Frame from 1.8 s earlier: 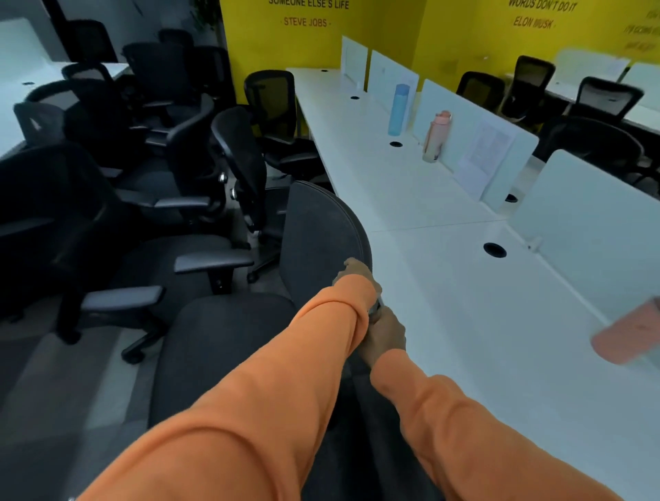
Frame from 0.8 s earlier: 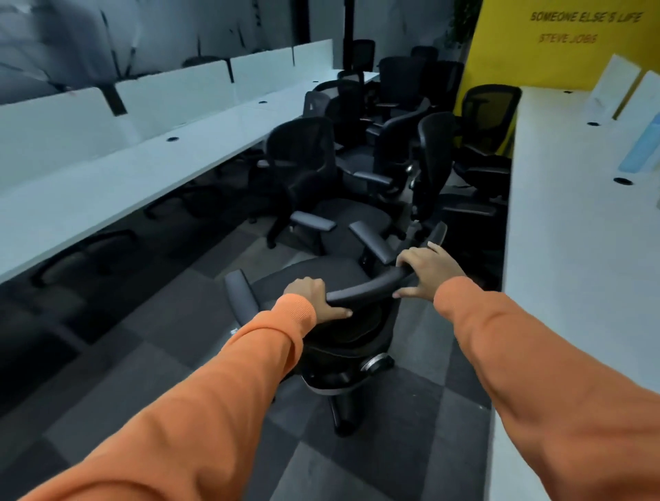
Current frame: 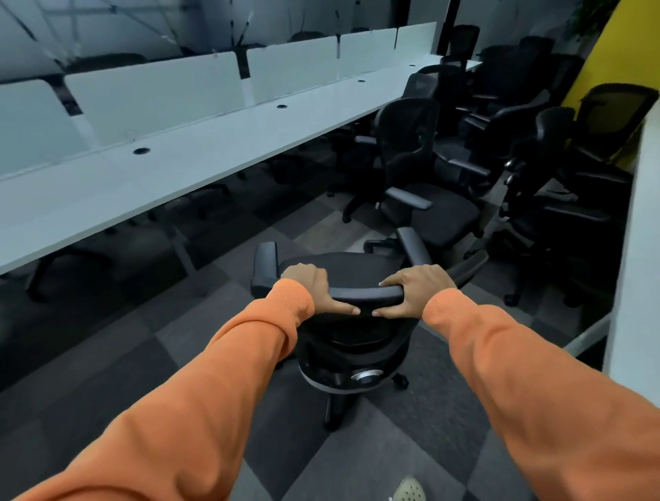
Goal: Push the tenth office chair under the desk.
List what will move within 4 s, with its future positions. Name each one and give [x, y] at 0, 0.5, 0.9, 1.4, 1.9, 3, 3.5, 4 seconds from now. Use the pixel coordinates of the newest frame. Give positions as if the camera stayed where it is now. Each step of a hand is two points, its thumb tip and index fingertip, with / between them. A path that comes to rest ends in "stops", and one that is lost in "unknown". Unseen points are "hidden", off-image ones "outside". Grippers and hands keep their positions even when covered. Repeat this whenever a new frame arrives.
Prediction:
black mesh office chair: [349, 315] [277, 353] [219, 380] [132, 452] outside outside hidden hidden
left hand: [358, 312]/[312, 293] [279, 356]/[221, 352] [220, 388]/[152, 411] [124, 462]/outside outside unknown
right hand: [368, 312]/[374, 282] [292, 353]/[297, 309] [233, 381]/[231, 333] [138, 452]/[128, 398] outside outside unknown

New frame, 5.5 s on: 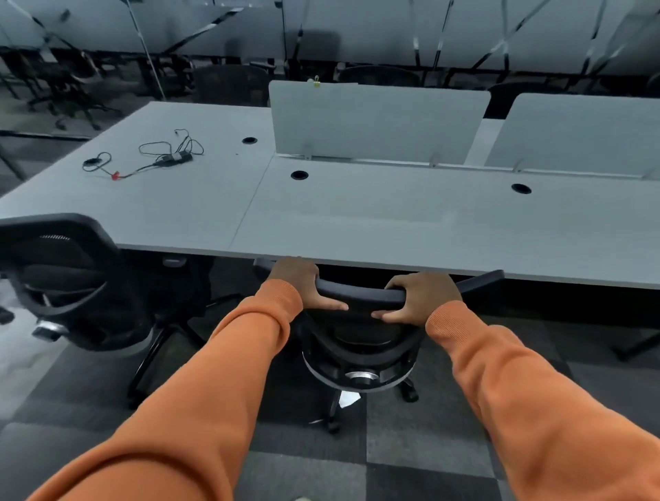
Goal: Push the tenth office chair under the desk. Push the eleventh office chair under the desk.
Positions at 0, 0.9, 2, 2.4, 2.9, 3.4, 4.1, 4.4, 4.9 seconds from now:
black mesh office chair: [359, 336] [352, 315] hidden hidden hidden hidden hidden hidden hidden
left hand: [348, 308]/[307, 293] [385, 290]/[370, 265] outside outside outside outside outside outside outside
right hand: [371, 316]/[387, 291] [399, 292]/[414, 259] outside outside outside outside outside outside outside

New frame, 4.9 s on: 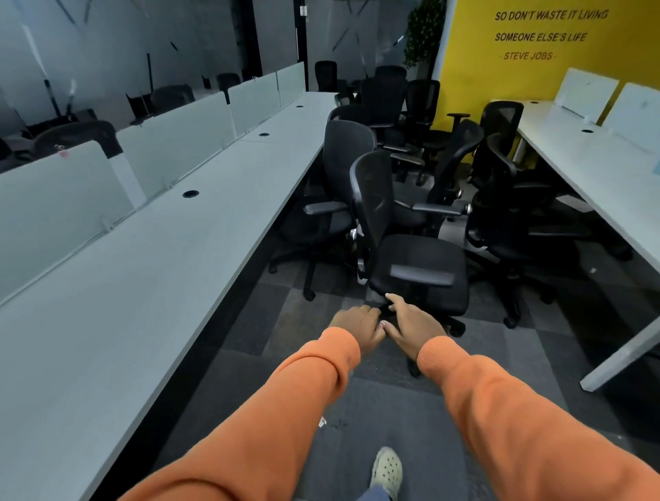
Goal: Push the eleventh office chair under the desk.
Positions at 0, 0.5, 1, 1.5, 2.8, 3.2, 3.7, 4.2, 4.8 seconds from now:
black mesh office chair: [402, 253] [402, 253] [402, 253] [403, 252] [428, 287] [427, 289] [429, 312] [441, 352] [484, 431]
left hand: [380, 318]/[370, 315] [370, 246]/[365, 239] [357, 214]/[355, 204] [342, 193]/[356, 174] [396, 225]/[391, 216] [400, 238]/[401, 229] [399, 258]/[402, 248] [401, 272]/[401, 263] [420, 310]/[441, 303]
right hand: [382, 317]/[389, 289] [374, 242]/[379, 228] [361, 215]/[364, 204] [348, 189]/[359, 183] [406, 237]/[420, 234] [402, 238]/[431, 244] [406, 259]/[441, 271] [406, 267]/[436, 297] [417, 309]/[437, 346]

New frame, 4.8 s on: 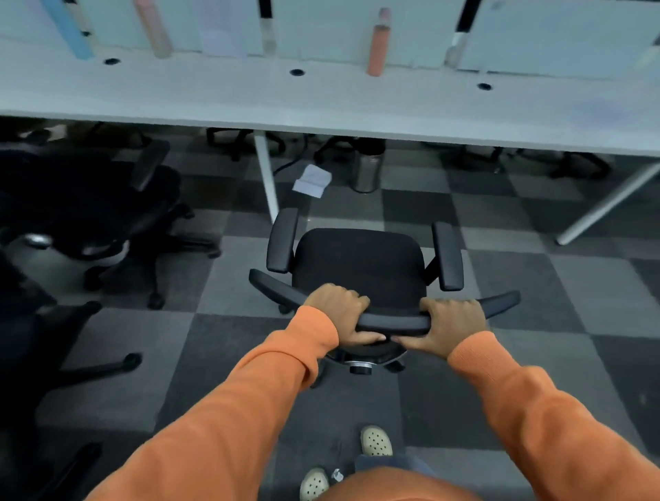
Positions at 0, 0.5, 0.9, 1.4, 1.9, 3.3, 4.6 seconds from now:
black mesh office chair: [361, 300] [466, 292] [543, 283] [645, 269] outside outside outside
left hand: [385, 334]/[355, 308] [464, 319]/[437, 290] [534, 304]/[505, 276] [641, 284]/[591, 263] outside outside outside
right hand: [395, 338]/[425, 321] [468, 322]/[490, 318] [539, 307]/[567, 314] [636, 284]/[659, 293] outside outside outside

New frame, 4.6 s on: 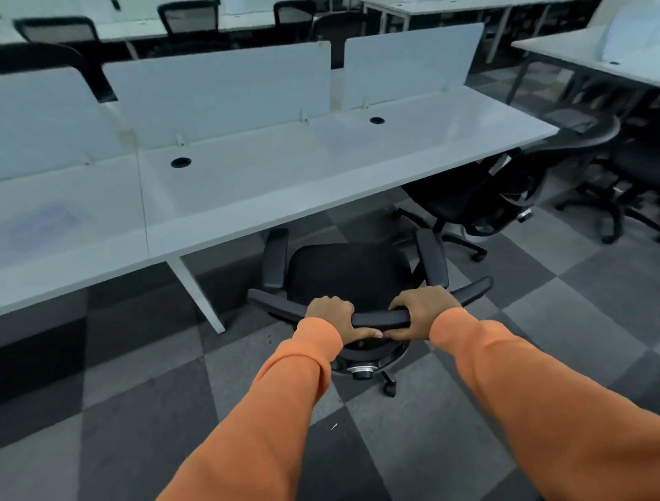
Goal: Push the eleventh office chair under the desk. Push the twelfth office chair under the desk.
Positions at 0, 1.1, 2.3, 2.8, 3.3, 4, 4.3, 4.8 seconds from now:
black mesh office chair: [356, 305] [339, 230] [342, 212] [332, 215] hidden hidden hidden hidden
left hand: [383, 334]/[343, 327] [353, 242]/[319, 248] [316, 224]/[286, 207] [214, 297]/[184, 297] outside outside outside outside
right hand: [385, 332]/[391, 310] [352, 239]/[354, 228] [319, 204]/[317, 201] [229, 289]/[205, 284] outside outside outside unknown

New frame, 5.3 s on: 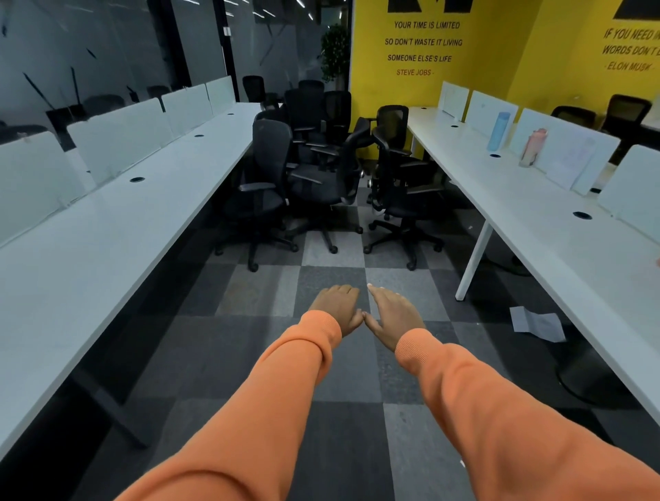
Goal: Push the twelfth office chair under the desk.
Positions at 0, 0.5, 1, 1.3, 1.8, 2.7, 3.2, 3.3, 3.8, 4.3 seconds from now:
black mesh office chair: [405, 194] [405, 194] [405, 194] [405, 194] [405, 194] [405, 194] [405, 194] [386, 141] stops
left hand: [360, 308]/[354, 290] [348, 266]/[344, 256] [333, 218]/[329, 211] [336, 204]/[331, 198] [338, 179]/[335, 174] [368, 149]/[367, 147] [366, 137]/[368, 133] [366, 138]/[368, 134] [370, 138]/[380, 133] [378, 145]/[381, 145]
right hand: [364, 311]/[372, 283] [351, 264]/[358, 244] [339, 216]/[345, 202] [339, 203]/[343, 190] [339, 178]/[344, 169] [369, 147]/[374, 143] [374, 140]/[376, 134] [374, 140]/[377, 133] [379, 145]/[382, 140] [394, 150]/[395, 148]

